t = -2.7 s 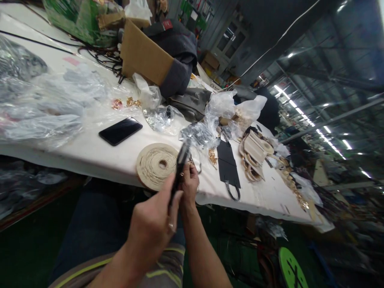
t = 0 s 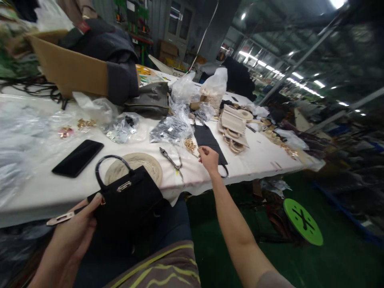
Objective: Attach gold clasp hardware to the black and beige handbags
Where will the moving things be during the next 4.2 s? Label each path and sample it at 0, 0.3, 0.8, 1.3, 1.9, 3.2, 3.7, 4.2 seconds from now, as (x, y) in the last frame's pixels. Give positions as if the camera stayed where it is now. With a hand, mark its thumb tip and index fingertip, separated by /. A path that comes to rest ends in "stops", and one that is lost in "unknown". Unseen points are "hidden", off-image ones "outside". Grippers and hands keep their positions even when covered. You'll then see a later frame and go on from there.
black and beige handbag panel with handle: (127, 204) (125, 207) (123, 210) (123, 212) (124, 209) (131, 205) (127, 211) (130, 215)
small gold stud: hidden (188, 157) (133, 200) (142, 173) (141, 175) hidden hidden hidden
left hand: (102, 197)/(102, 195) (99, 195)/(100, 196) (112, 199)/(109, 195) (110, 199)/(107, 195) (110, 194)/(107, 192) (117, 197)/(113, 190) (110, 197)/(103, 197) (108, 206)/(107, 200)
right hand: (197, 149)/(198, 149) (189, 155)/(188, 157) (136, 202)/(133, 201) (142, 172)/(142, 171) (143, 178)/(140, 177) (143, 178)/(136, 179) (140, 185)/(155, 161) (143, 183)/(144, 178)

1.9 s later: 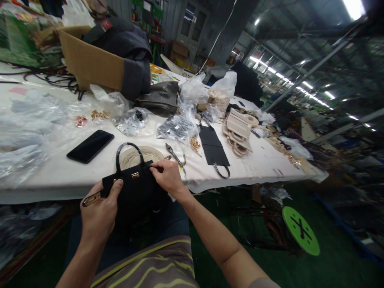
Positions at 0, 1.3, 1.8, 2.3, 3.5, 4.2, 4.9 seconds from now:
black and beige handbag panel with handle: (134, 194) (141, 192) (137, 197) (140, 199) (166, 184) (151, 213) (140, 197)
left hand: (124, 178)/(120, 177) (131, 181)/(126, 175) (123, 181)/(116, 181) (123, 187)/(120, 184) (123, 210)/(159, 176) (116, 236)/(110, 206) (118, 202)/(120, 195)
right hand: (152, 168)/(149, 167) (152, 169)/(145, 169) (149, 175)/(164, 154) (153, 172)/(154, 168) (154, 193)/(166, 176) (183, 185)/(179, 177) (158, 173)/(160, 166)

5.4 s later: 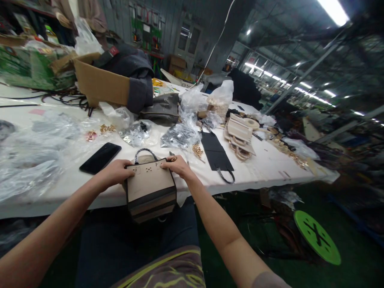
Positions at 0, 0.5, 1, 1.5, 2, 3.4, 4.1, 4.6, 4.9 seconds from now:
black and beige handbag panel with handle: (151, 188) (150, 191) (150, 194) (151, 194) (151, 195) (154, 192) (153, 190) (153, 192) (150, 196)
small silver backing plate: hidden hidden hidden hidden hidden hidden hidden (153, 136) (151, 166)
right hand: (161, 167)/(162, 166) (160, 167)/(159, 165) (161, 170)/(158, 163) (162, 167)/(158, 161) (163, 168)/(160, 162) (149, 136)/(144, 136) (148, 137)/(146, 137) (153, 138)/(152, 139) (153, 169)/(151, 169)

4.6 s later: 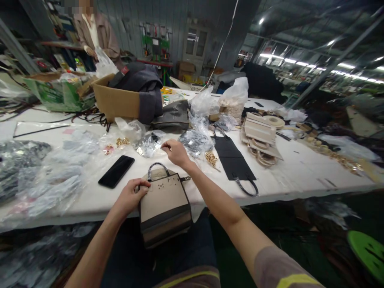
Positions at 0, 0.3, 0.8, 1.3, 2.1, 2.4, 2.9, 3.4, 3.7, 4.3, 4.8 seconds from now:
small silver backing plate: (163, 147) (161, 180) (165, 179) (161, 183) hidden hidden hidden hidden hidden (162, 187) (162, 191)
left hand: (148, 189)/(149, 187) (148, 189)/(151, 186) (159, 194)/(153, 180) (159, 196)/(155, 180) (157, 180)/(150, 177) (159, 180)/(150, 179) (162, 192)/(160, 186) (161, 195)/(164, 190) (161, 194)/(162, 189) (161, 195)/(164, 188) (161, 197)/(164, 190)
right hand: (163, 149)/(161, 150) (164, 182)/(161, 183) (165, 181)/(164, 175) (162, 193)/(158, 184) (161, 201)/(162, 178) (161, 202)/(163, 178) (161, 204)/(164, 178) (161, 204)/(162, 177) (161, 203)/(161, 178) (163, 187)/(162, 187) (164, 192)/(163, 189)

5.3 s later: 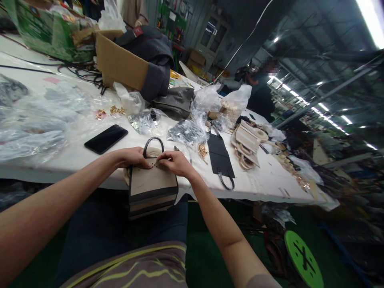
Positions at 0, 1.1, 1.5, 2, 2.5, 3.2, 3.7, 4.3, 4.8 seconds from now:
black and beige handbag panel with handle: (152, 184) (153, 184) (152, 184) (154, 185) (158, 177) (158, 180) (153, 184) (151, 181) (151, 181)
metal pliers: (179, 151) (179, 151) (179, 151) (179, 151) (176, 149) (194, 159) (171, 161) (159, 158) (161, 158)
right hand: (160, 162)/(157, 161) (156, 163)/(152, 164) (159, 166)/(151, 166) (156, 168)/(152, 168) (173, 149)/(176, 150) (192, 140)/(193, 154) (174, 144)/(173, 163) (164, 141)/(168, 159) (168, 140)/(169, 157)

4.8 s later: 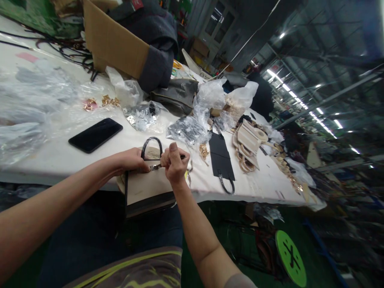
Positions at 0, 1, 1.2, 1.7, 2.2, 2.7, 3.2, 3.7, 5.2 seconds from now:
metal pliers: (162, 165) (161, 159) (167, 163) (160, 165) (162, 159) (159, 165) (166, 169) (156, 166) (155, 159)
right hand: (171, 143)/(171, 161) (159, 119)/(165, 136) (174, 130)/(178, 149) (166, 142)/(168, 162) (169, 117)/(175, 137) (165, 141)/(169, 160) (180, 144)/(177, 165) (162, 136)/(167, 157) (163, 115)/(169, 137)

